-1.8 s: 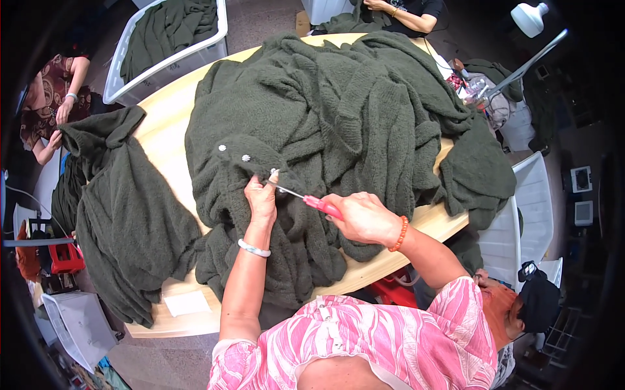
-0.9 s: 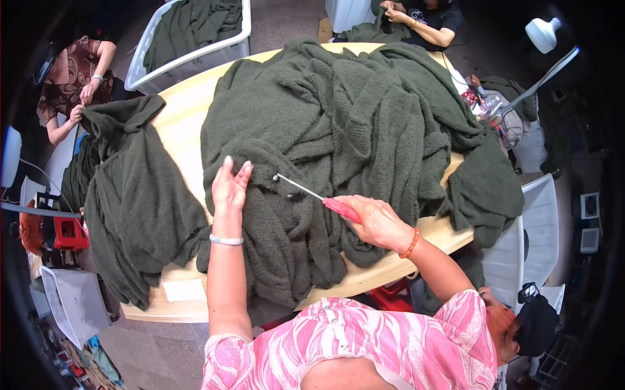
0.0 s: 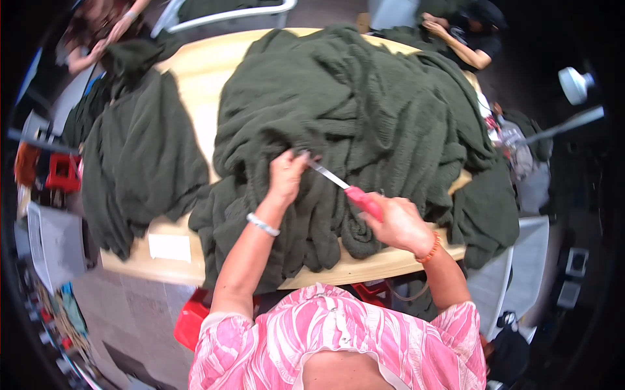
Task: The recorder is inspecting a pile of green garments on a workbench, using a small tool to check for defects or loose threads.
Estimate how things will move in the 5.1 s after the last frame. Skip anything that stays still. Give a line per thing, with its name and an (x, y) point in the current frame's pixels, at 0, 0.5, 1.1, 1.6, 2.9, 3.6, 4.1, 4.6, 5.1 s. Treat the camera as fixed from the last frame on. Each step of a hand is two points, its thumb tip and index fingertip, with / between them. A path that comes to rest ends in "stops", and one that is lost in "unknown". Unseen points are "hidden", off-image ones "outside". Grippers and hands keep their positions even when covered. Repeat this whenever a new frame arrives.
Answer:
pink-handled metal blade tool: (353, 193) (342, 175) (276, 193) (283, 160) (367, 158) (376, 200) (352, 220) (358, 217) (349, 212)
dark green buttoned cardigan: (269, 210) (273, 220) (272, 224) (275, 222) (292, 180) (288, 187) (287, 188) (286, 189) (290, 185)
left hand: (307, 154)/(311, 150) (323, 245)/(319, 234) (256, 261)/(249, 242) (291, 248)/(274, 219) (324, 160)/(325, 132) (308, 189)/(311, 168) (301, 181)/(277, 158) (293, 169)/(276, 154) (302, 160)/(298, 157)
right hand: (367, 214)/(368, 199) (342, 208)/(345, 176) (297, 215)/(289, 197) (319, 195)/(290, 170) (378, 183)/(384, 174) (386, 224)/(391, 213) (368, 240)/(374, 229) (369, 238)/(370, 221) (366, 230)/(369, 221)

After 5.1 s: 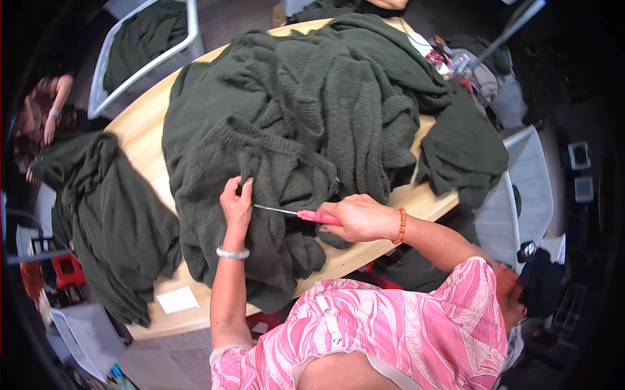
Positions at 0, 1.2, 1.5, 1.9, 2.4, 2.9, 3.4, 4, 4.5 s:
pink-handled metal blade tool: (304, 214) (271, 164) (293, 253) (351, 235) (401, 217) (432, 204) (338, 216) (336, 224) (294, 240)
dark green buttoned cardigan: (254, 205) (226, 255) (182, 290) (349, 190) (534, 121) (463, 149) stops
dark green buttoned cardigan: hidden (236, 136) (236, 136) (236, 136) (236, 136) (236, 136) (249, 172) (236, 161) (228, 154)
left hand: (249, 180)/(244, 179) (202, 266)/(186, 245) (113, 303)/(102, 270) (398, 242)/(399, 167) (552, 130)/(548, 81) (227, 190)/(208, 173) (234, 234)/(248, 221) (275, 192)/(272, 165) (241, 178)/(241, 166)
right hand: (326, 226)/(328, 214) (281, 205)/(262, 180) (331, 265)/(322, 256) (349, 287)/(343, 271) (520, 164)/(517, 163) (426, 221)/(426, 209) (348, 235)/(342, 213) (349, 241)/(345, 225) (314, 248)/(310, 239)

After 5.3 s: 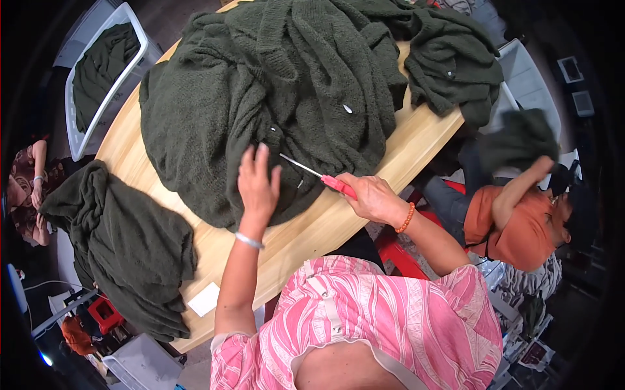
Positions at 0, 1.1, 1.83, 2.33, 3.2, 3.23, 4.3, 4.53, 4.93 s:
pink-handled metal blade tool: (327, 180) (300, 221) (307, 226) (325, 182) (293, 169) (296, 166) (339, 47) (370, 33) (401, 96)
dark green buttoned cardigan: (220, 141) (220, 146) (220, 144) (218, 143) (229, 151) (225, 151) (268, 70) (272, 61) (268, 89)
left hand: (277, 170)/(264, 149) (249, 204)/(240, 189) (241, 195)/(247, 189) (263, 149)/(258, 138) (188, 200)/(191, 196) (175, 200)/(176, 196) (267, 68)/(252, 41) outside (273, 130)/(255, 122)
right hand: (347, 193)/(341, 180) (330, 226)/(324, 219) (333, 232)/(330, 223) (344, 197)/(342, 188) (312, 184)/(307, 170) (314, 181)/(309, 166) (338, 71)/(335, 58) (365, 54)/(364, 52) (401, 115)/(396, 100)

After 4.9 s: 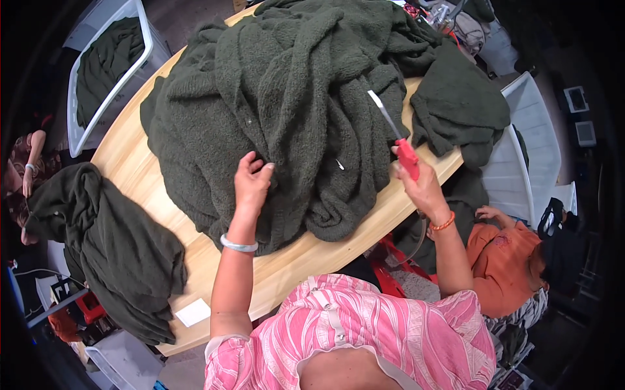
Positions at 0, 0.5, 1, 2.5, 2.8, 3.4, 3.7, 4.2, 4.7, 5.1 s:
pink-handled metal blade tool: (402, 145) (314, 222) (300, 210) (272, 148) (275, 159) (291, 188) (292, 228) (297, 221) (288, 228) (323, 246)
dark green buttoned cardigan: (269, 112) (263, 120) (256, 127) (244, 120) (243, 124) (246, 133) (252, 135) (251, 142) (253, 147) (249, 157)
left hand: (269, 164)/(251, 152) (243, 174)/(245, 169) (245, 172)/(243, 163) (223, 137)/(225, 139) (218, 148)/(220, 142) (228, 166)/(227, 157) (236, 182)/(231, 174) (246, 198)/(243, 192) (245, 210)/(243, 204) (238, 249)/(236, 248)
right hand: (399, 166)/(396, 148) (333, 235)/(329, 220) (317, 233)/(317, 218) (298, 167)/(301, 156) (300, 180)/(304, 172) (312, 207)/(309, 192) (314, 238)/(312, 225) (316, 235)/(318, 223) (314, 239)/(317, 229) (337, 257)/(336, 245)

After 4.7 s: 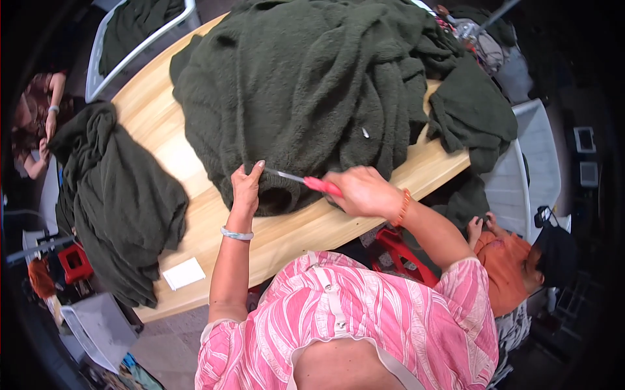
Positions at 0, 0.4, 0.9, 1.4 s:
pink-handled metal blade tool: (310, 182) (339, 208) (335, 218) (310, 187)
dark green buttoned cardigan: (283, 107) (273, 121) (265, 136) (267, 127)
left hand: (263, 165)/(261, 161) (245, 210)/(242, 209) (229, 231)/(225, 230) (202, 195)/(201, 185)
right hand: (334, 196)/(337, 188) (352, 220)/(351, 209) (356, 222)/(355, 217) (338, 195)/(327, 183)

